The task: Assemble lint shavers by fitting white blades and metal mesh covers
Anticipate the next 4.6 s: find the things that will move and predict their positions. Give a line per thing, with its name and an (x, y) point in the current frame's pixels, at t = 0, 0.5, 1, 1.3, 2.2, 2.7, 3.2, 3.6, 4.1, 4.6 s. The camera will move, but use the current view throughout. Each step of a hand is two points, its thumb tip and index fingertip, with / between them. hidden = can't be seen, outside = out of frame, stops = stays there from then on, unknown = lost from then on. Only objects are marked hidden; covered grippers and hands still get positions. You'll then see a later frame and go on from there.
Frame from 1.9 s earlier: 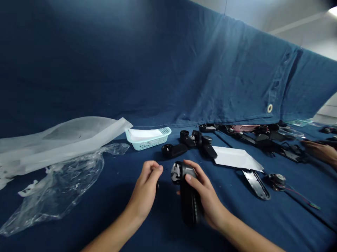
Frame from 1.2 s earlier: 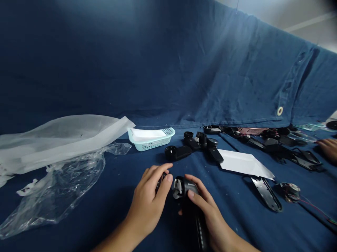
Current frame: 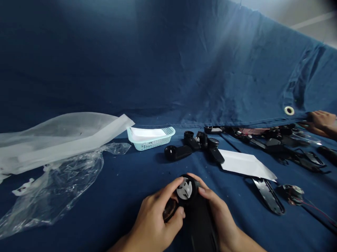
black lint shaver body: (199, 216) (200, 210) (197, 211) (199, 210) (198, 210) (201, 206) (196, 209) stops
round metal mesh cover with black rim: (170, 209) (173, 218) (170, 216) (170, 216) (170, 214) (170, 213) (169, 215) (166, 210) (165, 212) (161, 207)
white rotary blade: (184, 189) (188, 184) (183, 190) (185, 188) (184, 188) (188, 184) (182, 188) (186, 186) stops
left hand: (179, 209)/(184, 180) (180, 217)/(191, 189) (177, 216)/(185, 182) (176, 218)/(187, 187) (178, 217)/(186, 185) (178, 213)/(185, 186) (178, 216)/(188, 190) (177, 209)/(184, 185) (174, 217)/(190, 191) (171, 210)/(186, 185)

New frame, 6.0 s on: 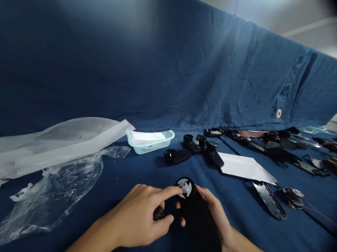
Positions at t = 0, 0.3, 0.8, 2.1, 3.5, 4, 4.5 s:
round metal mesh cover with black rim: (158, 213) (161, 215) (164, 224) (162, 217) (160, 219) (160, 216) (162, 208)
white rotary blade: (184, 188) (183, 189) (182, 191) (185, 193) stops
left hand: (169, 217)/(186, 190) (172, 217)/(184, 184) (177, 231)/(189, 196) (178, 224)/(186, 188) (180, 228)/(187, 206) (179, 226)/(185, 199) (181, 204)/(180, 213)
right hand: (195, 185)/(181, 182) (192, 185)/(180, 189) (193, 187)/(183, 181) (195, 189)/(184, 181) (198, 193)/(184, 182) stops

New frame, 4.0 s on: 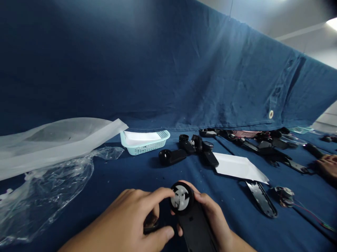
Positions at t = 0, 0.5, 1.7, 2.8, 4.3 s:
black lint shaver body: (193, 219) (192, 219) (188, 211) (190, 206) (193, 217)
round metal mesh cover with black rim: (151, 222) (153, 214) (170, 198) (171, 200) (174, 204)
left hand: (171, 232)/(178, 203) (173, 209)/(172, 218) (173, 198)/(173, 183) (173, 220)/(172, 178) (168, 220)/(183, 187)
right hand: (193, 193)/(178, 183) (191, 194)/(178, 184) (181, 225)/(186, 197) (186, 208)/(183, 184) (185, 207)/(180, 186)

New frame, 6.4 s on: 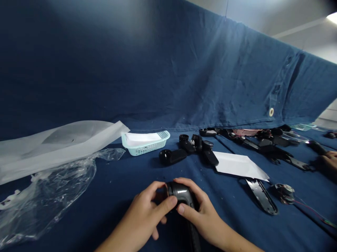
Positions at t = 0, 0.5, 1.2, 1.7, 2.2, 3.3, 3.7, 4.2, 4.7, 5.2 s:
black lint shaver body: (187, 209) (188, 208) (191, 213) (191, 224) (190, 210) outside (178, 215) (178, 216) (179, 218) (175, 217)
round metal mesh cover with black rim: (168, 193) (169, 194) (165, 195) (165, 216) (166, 200) outside (153, 205) (154, 214) (153, 216) (151, 211)
left hand: (178, 196)/(172, 188) (178, 204)/(175, 189) (173, 209)/(162, 182) (183, 244)/(163, 192) (176, 213)/(165, 183) outside/(175, 225) (160, 218)/(158, 187) (160, 225)/(153, 195) (160, 226)/(152, 196) (157, 222)/(151, 192)
right hand: (178, 207)/(176, 183) (183, 196)/(179, 176) (186, 184)/(166, 194) (182, 190)/(165, 202) (184, 182)/(168, 184) (171, 204)/outside (178, 191)/(165, 186) (174, 198)/(166, 187) (174, 201)/(165, 188) (175, 206)/(164, 186)

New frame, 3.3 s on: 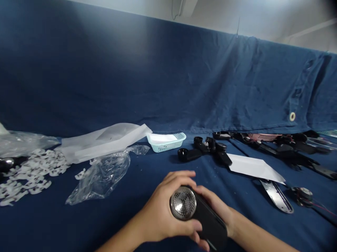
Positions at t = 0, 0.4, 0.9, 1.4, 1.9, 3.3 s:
black lint shaver body: (207, 221) (196, 194) (196, 193) (197, 193) (194, 193) (194, 191)
round metal mesh cover with black rim: (183, 203) (177, 184) (178, 189) (178, 190) (176, 187) (175, 188)
left hand: (199, 228)/(197, 187) (182, 195)/(180, 172) (183, 198)/(177, 176) (183, 197)/(176, 177) (181, 194)/(175, 174) (180, 194)/(175, 176)
right hand: (191, 184)/(180, 217) (195, 177)/(184, 174) (193, 180)/(184, 175) (193, 181)/(184, 175) (194, 186)/(184, 172) (200, 195)/(186, 173)

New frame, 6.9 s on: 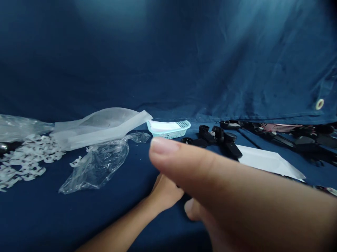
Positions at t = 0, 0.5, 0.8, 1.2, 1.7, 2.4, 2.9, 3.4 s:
black lint shaver body: hidden hidden hidden (196, 188) (199, 186) (197, 184) (201, 187) (205, 193)

